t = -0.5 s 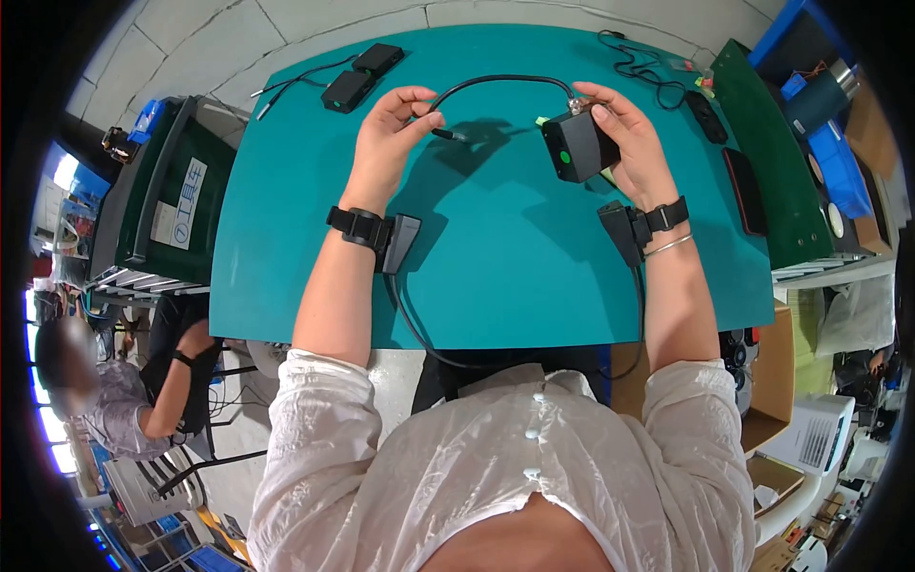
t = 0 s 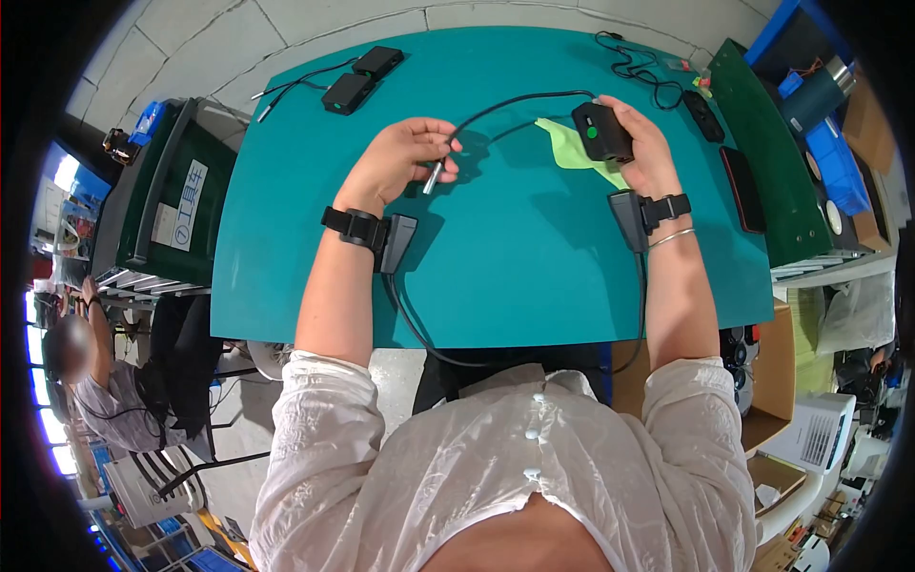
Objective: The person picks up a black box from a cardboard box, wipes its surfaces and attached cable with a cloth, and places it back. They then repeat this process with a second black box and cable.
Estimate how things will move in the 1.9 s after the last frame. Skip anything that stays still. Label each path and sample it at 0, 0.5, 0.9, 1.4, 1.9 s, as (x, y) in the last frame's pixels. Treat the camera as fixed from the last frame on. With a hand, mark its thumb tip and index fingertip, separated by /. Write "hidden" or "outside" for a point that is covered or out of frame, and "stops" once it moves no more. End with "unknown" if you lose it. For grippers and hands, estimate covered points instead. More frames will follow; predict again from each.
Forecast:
black box with green sticker and attached cable: (602, 133) (566, 150) (577, 160) (798, 447) (714, 373)
left hand: (447, 147)/(453, 132) (415, 115)/(424, 100) (438, 129)/(444, 101) (414, 122)/(432, 119) (395, 119)/(414, 112)
right hand: (620, 101)/(602, 97) (580, 119)/(564, 114) (594, 136)/(579, 118) (821, 459)/(828, 422) (724, 369)/(725, 368)

